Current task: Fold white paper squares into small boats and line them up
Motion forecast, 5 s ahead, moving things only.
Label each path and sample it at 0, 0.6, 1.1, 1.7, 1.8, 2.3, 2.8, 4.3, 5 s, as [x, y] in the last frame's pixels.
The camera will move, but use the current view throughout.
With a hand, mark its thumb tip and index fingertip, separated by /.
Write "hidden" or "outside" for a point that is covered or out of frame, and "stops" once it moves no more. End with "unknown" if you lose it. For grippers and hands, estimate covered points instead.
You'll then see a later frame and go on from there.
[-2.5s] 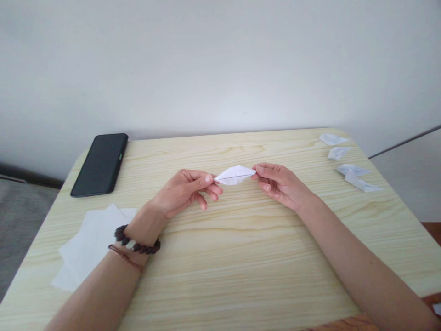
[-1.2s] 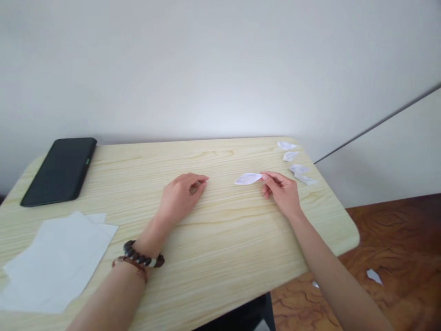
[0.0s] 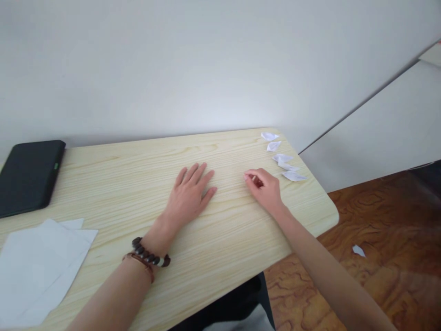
white paper square: [38, 267] [38, 267] [67, 229] [46, 243] [43, 236] [134, 165] [172, 158] [170, 154] [168, 154]
left hand: [213, 189]/[212, 173] [153, 196]/[156, 183] [100, 228]/[82, 212] [32, 256]/[47, 235] [19, 258]/[39, 228] [131, 171]/[130, 151] [170, 160]/[165, 159] [165, 149]/[164, 149] [168, 149]/[167, 153]
right hand: [246, 176]/[243, 175] [197, 165]/[199, 166] [197, 167]/[201, 171] [197, 168]/[202, 172] [198, 168]/[202, 173] [195, 166]/[199, 170] [184, 145]/[184, 150] [182, 151]/[181, 156] [184, 150]/[187, 159]

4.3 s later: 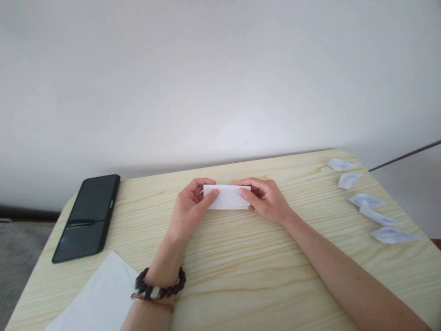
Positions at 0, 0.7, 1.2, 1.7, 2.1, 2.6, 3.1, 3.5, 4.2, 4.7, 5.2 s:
white paper square: [227, 197] [222, 198] [221, 203] [223, 202] [223, 203] [223, 204] [223, 204] [223, 204] [223, 203] [230, 208] [233, 211]
left hand: [221, 189]/[215, 185] [223, 187]/[218, 187] [222, 189]/[218, 188] [220, 186]/[218, 188] [222, 189]/[219, 188] [222, 189]/[219, 188] [221, 188]/[219, 187] [221, 187]/[219, 187] [222, 188]/[220, 186] [229, 193]/[229, 189] [231, 197]/[234, 194]
right hand: [238, 190]/[233, 191] [239, 188]/[241, 197] [240, 190]/[240, 197] [240, 188]/[240, 195] [240, 188]/[239, 195] [240, 190]/[240, 196] [240, 189]/[241, 195] [241, 189]/[240, 195] [240, 189]/[241, 196] stops

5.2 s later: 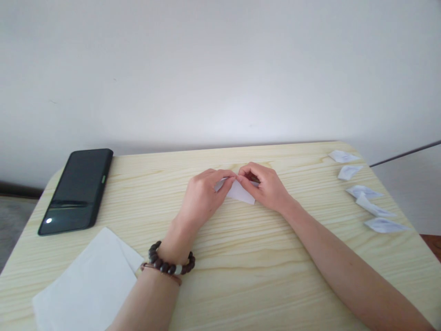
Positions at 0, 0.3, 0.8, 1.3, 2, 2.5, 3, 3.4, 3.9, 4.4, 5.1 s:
white paper square: [236, 189] [235, 191] [225, 181] [233, 182] [237, 183] [232, 185] [228, 183] [230, 180] [225, 181] stops
left hand: [232, 179]/[235, 177] [231, 179]/[232, 180] [214, 168]/[216, 169] [227, 173]/[227, 175] [212, 170]/[218, 171] [225, 174]/[225, 179] [221, 175]/[223, 172] [220, 176]/[222, 173] [219, 174]/[223, 170] stops
right hand: [239, 179]/[240, 182] [237, 181]/[240, 182] [242, 177]/[247, 181] [238, 180]/[240, 162] [245, 172]/[244, 178] [239, 177]/[242, 181] [240, 175]/[234, 176] [241, 172]/[237, 170] [238, 179]/[227, 177] [239, 181]/[229, 181] [239, 183]/[230, 185]

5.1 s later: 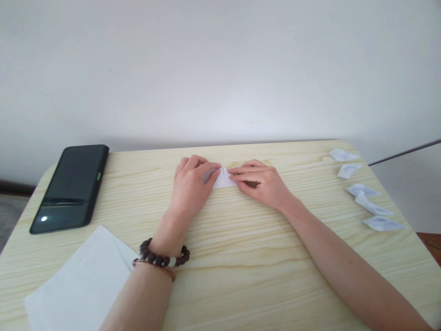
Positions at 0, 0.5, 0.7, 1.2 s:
right hand: [238, 180]/[229, 182] [239, 180]/[228, 183] [239, 180]/[229, 184] [243, 183]/[237, 189]

